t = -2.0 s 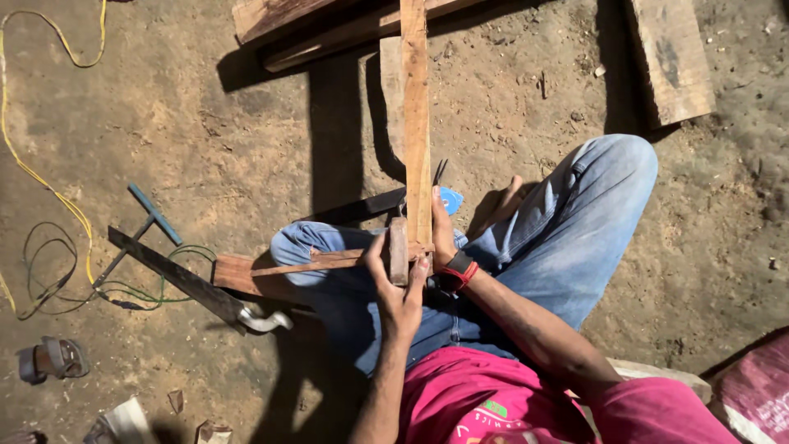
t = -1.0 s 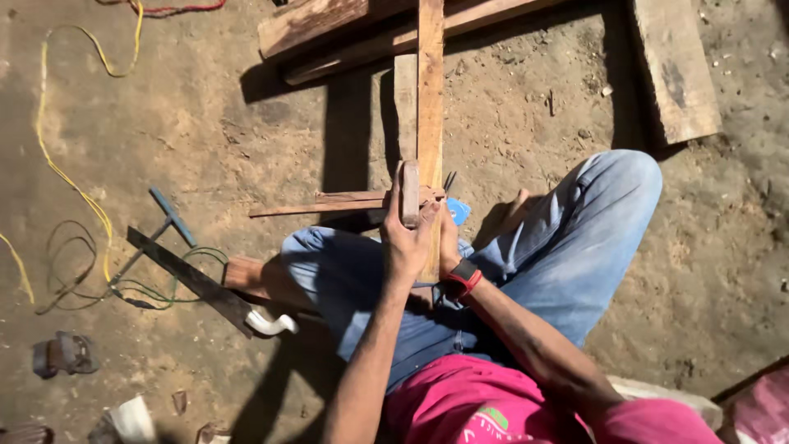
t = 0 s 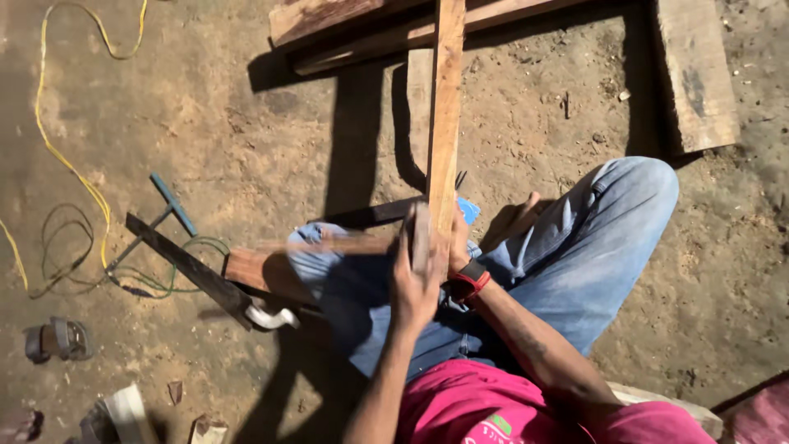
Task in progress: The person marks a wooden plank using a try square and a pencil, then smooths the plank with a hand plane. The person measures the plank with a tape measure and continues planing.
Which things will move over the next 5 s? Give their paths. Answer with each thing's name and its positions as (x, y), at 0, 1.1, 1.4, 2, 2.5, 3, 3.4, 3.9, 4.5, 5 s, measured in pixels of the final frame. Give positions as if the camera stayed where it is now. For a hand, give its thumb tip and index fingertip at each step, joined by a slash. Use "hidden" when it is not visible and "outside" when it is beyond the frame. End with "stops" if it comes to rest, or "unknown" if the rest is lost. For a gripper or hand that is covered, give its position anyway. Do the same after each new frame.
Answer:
light tan wooden plank: (445, 117) (412, 163) (411, 205) (447, 248) (431, 258) (437, 242) (426, 239) (423, 240) (421, 242) (436, 245)
wooden marking gauge: (413, 242) (375, 160) (352, 304) (361, 361) (316, 340) (378, 279) (368, 260) (366, 261) (367, 259) (406, 298)
left hand: (442, 249)/(415, 212) (413, 179)/(405, 166) (390, 322)/(381, 308) (385, 354)/(367, 330) (358, 335)/(327, 299) (415, 310)/(376, 254) (400, 299)/(380, 240) (398, 298)/(382, 251) (400, 299)/(378, 243) (422, 321)/(407, 276)
right hand: (452, 193)/(426, 192) (421, 253)/(395, 253) (459, 113)/(425, 124) (527, 87)/(480, 97) (510, 119)/(504, 124) (534, 142)/(513, 131) (515, 172)/(495, 163) (477, 176)/(489, 166) (478, 174)/(489, 165) (539, 134)/(509, 148)

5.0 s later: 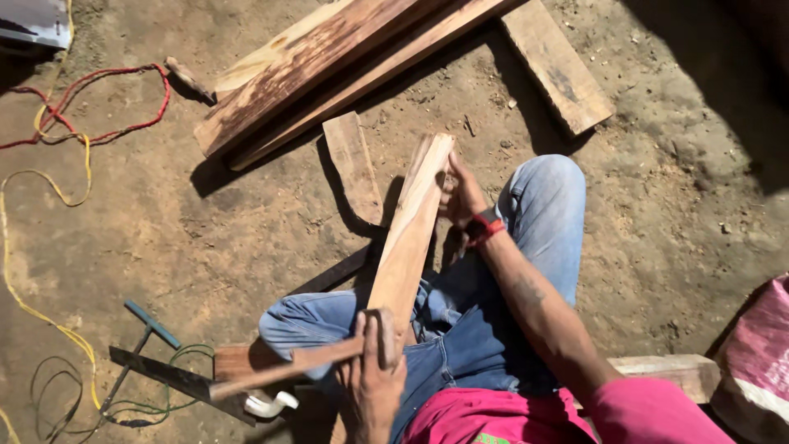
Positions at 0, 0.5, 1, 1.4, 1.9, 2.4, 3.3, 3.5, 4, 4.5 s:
light tan wooden plank: (396, 281) (424, 278) (451, 279) (437, 291) (430, 289) (424, 295) (426, 303) (430, 299) (425, 306) (430, 308)
wooden marking gauge: (380, 342) (374, 340) (428, 247) (444, 201) (453, 159) (438, 167) (431, 205) (441, 183) (438, 184) (427, 248)
left hand: (404, 358)/(372, 320) (403, 334)/(372, 304) (452, 259)/(423, 219) (465, 214)/(438, 179) (472, 173)/(453, 123) (458, 184)/(437, 138) (447, 218)/(427, 173) (460, 200)/(441, 152) (461, 188)/(442, 144) (444, 249)/(428, 209)
right hand: (454, 155)/(436, 173) (484, 122)/(442, 129) (483, 122)/(451, 134) (475, 123)/(437, 142) (466, 146)/(455, 140) (458, 151)/(436, 161) (455, 143)/(423, 163) (470, 130)/(439, 148) (461, 138)/(438, 154) (458, 144)/(428, 163)

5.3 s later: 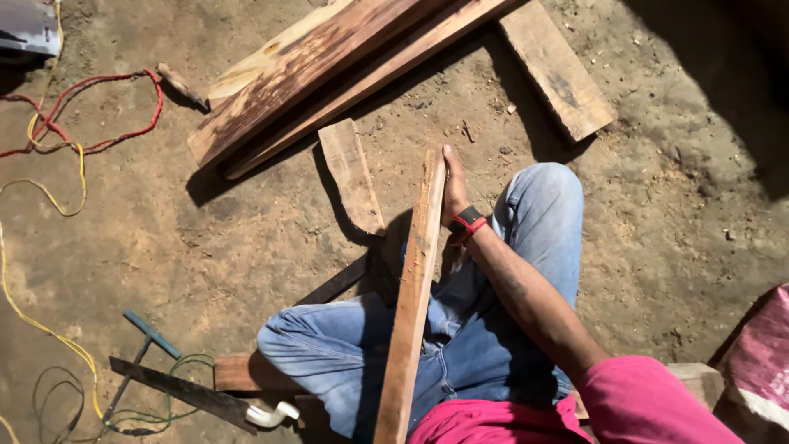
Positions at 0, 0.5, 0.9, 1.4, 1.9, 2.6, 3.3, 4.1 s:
light tan wooden plank: (412, 302) (401, 286) (411, 220) (401, 144) (391, 114) outside outside outside
wooden marking gauge: (353, 355) (311, 408) (328, 328) (324, 359) (319, 279) (327, 111) (306, 90) (260, 54)
left hand: (367, 400)/(325, 364) (357, 388)/(316, 349) (366, 331)/(328, 307) (382, 363)/(306, 345) (357, 278)/(302, 257) (369, 125)/(307, 86) (348, 111)/(285, 63) (306, 89)/(235, 20)
right hand: (450, 144)/(424, 162) (451, 156)/(440, 149) (404, 282)/(404, 252) (406, 115)/(417, 104) (438, 108)/(436, 91) (448, 105)/(448, 96) (439, 105)/(440, 97) (436, 118)/(436, 108)

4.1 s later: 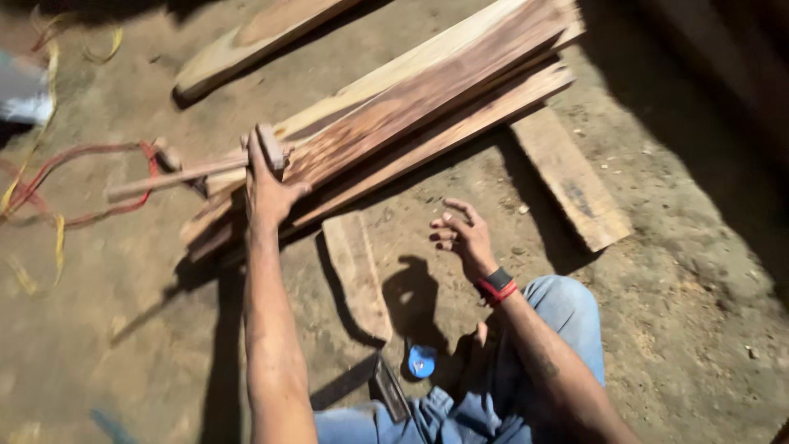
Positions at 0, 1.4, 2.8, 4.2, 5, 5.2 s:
wooden marking gauge: (266, 152) hidden (399, 421) (476, 375) (473, 332) (477, 290)
reddish-brown wooden plank: (401, 111) (430, 418) (469, 441) (483, 442) outside (468, 439)
left hand: (311, 182)/(242, 121) outside/(275, 430) (429, 435)/(390, 398) (506, 370)/(474, 316) (497, 333)/(470, 283) (497, 304)/(472, 261)
right hand: (447, 216)/(446, 202) (433, 228)/(391, 233) (468, 239)/(465, 260) (470, 243)/(453, 258) (464, 243)/(450, 255) (458, 255)/(442, 259)

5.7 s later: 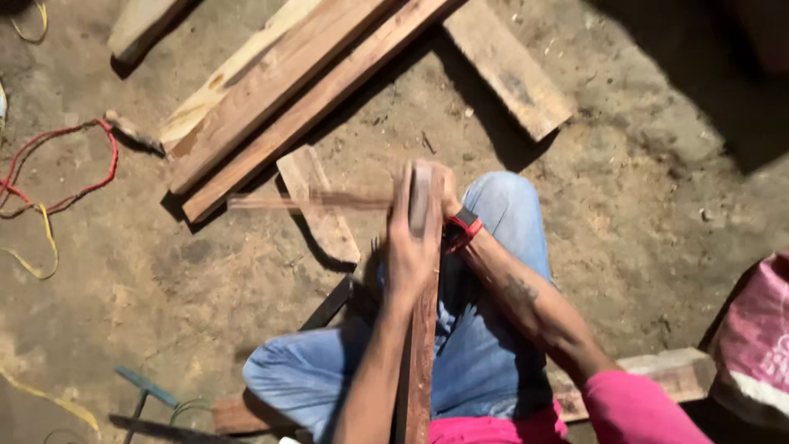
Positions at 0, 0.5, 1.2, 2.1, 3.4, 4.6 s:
wooden marking gauge: (415, 200) (415, 223) (371, 395) (294, 162) (383, 440) (362, 379)
reddish-brown wooden plank: (423, 321) (425, 321) (409, 312) (357, 246) (374, 261) (371, 242)
left hand: (438, 207)/(407, 167) (437, 229)/(410, 189) (422, 410)/(394, 367) (327, 151)/(320, 151) (415, 440)/(381, 413) (392, 389)/(355, 342)
right hand: (416, 151)/(403, 168) (417, 151)/(404, 169) (404, 144)/(385, 165) (394, 304)/(368, 330) (404, 277)/(384, 287) (395, 255)/(371, 269)

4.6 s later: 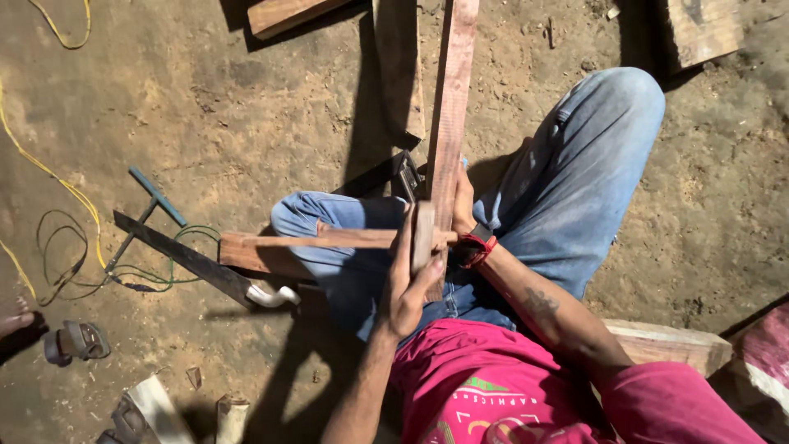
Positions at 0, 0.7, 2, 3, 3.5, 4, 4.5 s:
wooden marking gauge: (418, 239) (414, 246) (391, 185) (322, 115) stops
reddish-brown wooden plank: (451, 123) (451, 114) (427, 49) (427, 68) stops
blue tape measure: (465, 163) hidden (449, 163) (494, 142) (513, 143) stops
left hand: (441, 261)/(414, 207) (439, 249)/(411, 209) (430, 191)/(388, 161) (399, 144)/(394, 143) (419, 144)/(411, 146) (419, 148)/(411, 145) (421, 162)/(413, 138)
right hand: (459, 153)/(430, 158) (455, 149)/(426, 158) (448, 169)/(443, 145) (493, 144)/(510, 133) (519, 140)/(533, 137) (516, 138)/(531, 141) (515, 131)/(525, 135)

